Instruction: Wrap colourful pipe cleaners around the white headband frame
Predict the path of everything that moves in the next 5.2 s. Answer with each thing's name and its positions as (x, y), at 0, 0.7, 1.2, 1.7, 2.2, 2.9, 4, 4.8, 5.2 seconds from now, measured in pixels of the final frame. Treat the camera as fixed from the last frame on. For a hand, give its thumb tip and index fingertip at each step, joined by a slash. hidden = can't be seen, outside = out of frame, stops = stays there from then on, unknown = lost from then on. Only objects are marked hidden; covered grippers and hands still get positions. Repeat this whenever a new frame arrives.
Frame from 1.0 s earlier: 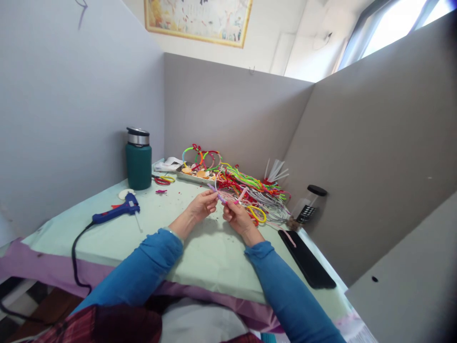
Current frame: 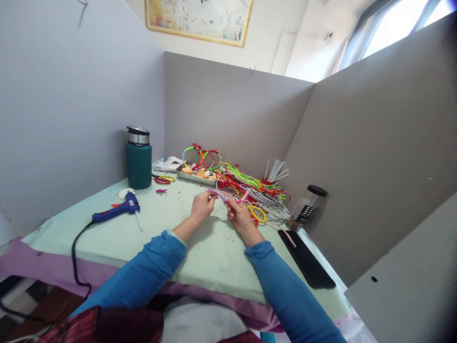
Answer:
left hand: (218, 198)/(218, 196) (221, 195)/(222, 200) (220, 195)/(222, 200) (220, 192)/(219, 198) (218, 192)/(217, 201) (213, 197)/(213, 200) (218, 196)/(213, 200) (222, 200)/(227, 198) (224, 198)/(223, 202)
right hand: (229, 199)/(229, 206) (231, 201)/(230, 207) (230, 200)/(229, 206) (227, 201)/(227, 208) (225, 200)/(225, 210) (220, 205)/(218, 207) (227, 201)/(228, 210) (232, 200)/(233, 207) (230, 202)/(232, 208)

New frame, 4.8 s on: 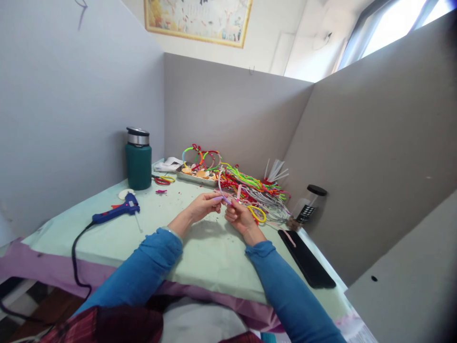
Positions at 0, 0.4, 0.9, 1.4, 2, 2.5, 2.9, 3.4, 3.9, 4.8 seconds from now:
left hand: (222, 200)/(227, 198) (224, 198)/(222, 202) (217, 198)/(215, 201) (218, 196)/(220, 191) (218, 196)/(216, 203) (217, 194)/(217, 197) (222, 199)/(223, 198) (218, 196)/(213, 200) (214, 199)/(215, 196) (217, 200)/(215, 203)

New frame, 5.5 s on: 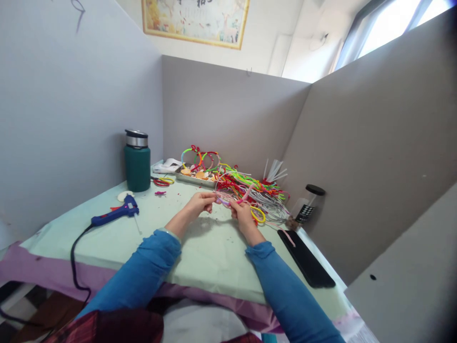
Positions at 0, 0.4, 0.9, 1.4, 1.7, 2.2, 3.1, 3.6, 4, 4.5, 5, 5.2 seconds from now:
left hand: (219, 200)/(220, 198) (221, 201)/(222, 199) (223, 203)/(223, 201) (223, 202)/(221, 202) (220, 199)/(215, 204) (216, 196)/(214, 193) (217, 198)/(214, 204) (217, 199)/(212, 204) (221, 201)/(222, 199) (222, 201)/(223, 200) (222, 204)/(224, 204) (221, 203)/(221, 207)

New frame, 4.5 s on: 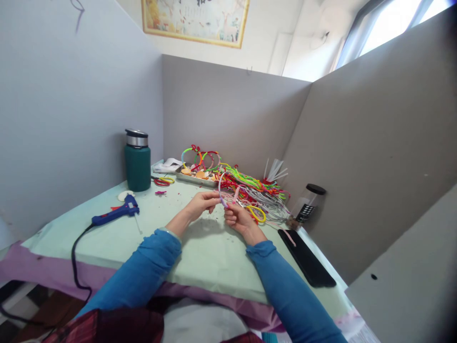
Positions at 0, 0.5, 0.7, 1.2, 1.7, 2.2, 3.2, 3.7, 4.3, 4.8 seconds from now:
white headband partly wrapped in pink and purple: (225, 201) (225, 202) (224, 202) (223, 201) (223, 201) (220, 203) (218, 202) (217, 203) (211, 207) (214, 205)
left hand: (222, 201)/(223, 199) (223, 204)/(224, 204) (222, 203)/(222, 206) (222, 200)/(220, 204) (218, 194)/(219, 198) (217, 194)/(215, 199) (213, 192)/(211, 196) (210, 188)/(209, 191) (203, 187)/(204, 190) (215, 195)/(214, 200)

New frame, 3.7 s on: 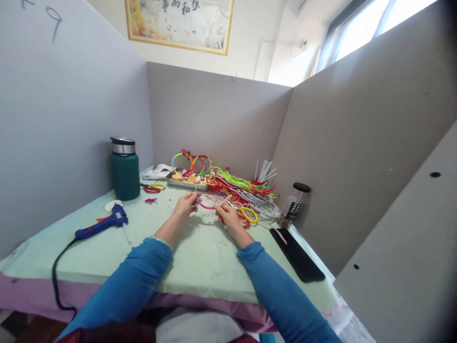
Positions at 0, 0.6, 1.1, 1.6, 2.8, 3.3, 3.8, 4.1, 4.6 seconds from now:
white headband partly wrapped in pink and purple: (208, 207) (202, 211) (205, 210) (206, 206) (206, 211) (208, 215) stops
left hand: (200, 192)/(200, 196) (194, 192)/(195, 195) (206, 200)/(205, 204) (205, 200)/(204, 199) (208, 202)/(206, 204) (204, 198)/(205, 204) unknown
right hand: (215, 205)/(217, 213) (220, 202)/(217, 211) (220, 201)/(215, 208) (222, 200)/(216, 208) (220, 201)/(214, 211) (243, 194)/(237, 203) (250, 196)/(244, 201) (237, 196)/(235, 194) (241, 171)/(240, 172)

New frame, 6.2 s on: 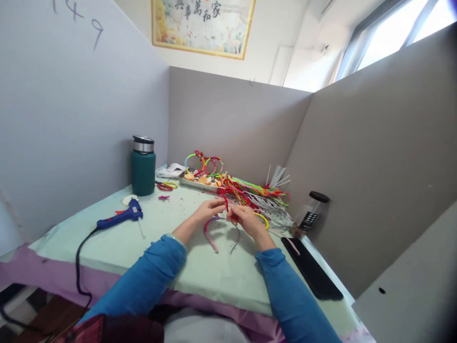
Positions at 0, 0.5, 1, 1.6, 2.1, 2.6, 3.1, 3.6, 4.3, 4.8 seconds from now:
red pipe cleaner: (226, 204) (214, 201) (212, 201) (212, 200) (214, 201) (220, 206) (229, 212) (228, 222) (226, 217) (227, 214)
scissors with red and yellow loop handles: (260, 221) (260, 221) (260, 221) (260, 221) (260, 221) (260, 221) (260, 221) (249, 221) (252, 218) (244, 215)
left hand: (226, 209)/(228, 205) (218, 197)/(214, 200) (209, 192)/(206, 195) (198, 186)/(196, 188) (197, 186)/(195, 187) (208, 192)/(209, 194) (220, 203)/(219, 205) (219, 206)/(216, 206) (219, 206)/(215, 203) (216, 202)/(213, 200)
right hand: (231, 206)/(230, 217) (226, 209)/(222, 210) (225, 214)/(226, 223) (235, 215)/(236, 222) (242, 214)/(242, 221) (246, 203)/(242, 213) (273, 195)/(257, 198) (250, 219)/(250, 214) (249, 217)/(249, 209) (236, 217)/(237, 204)

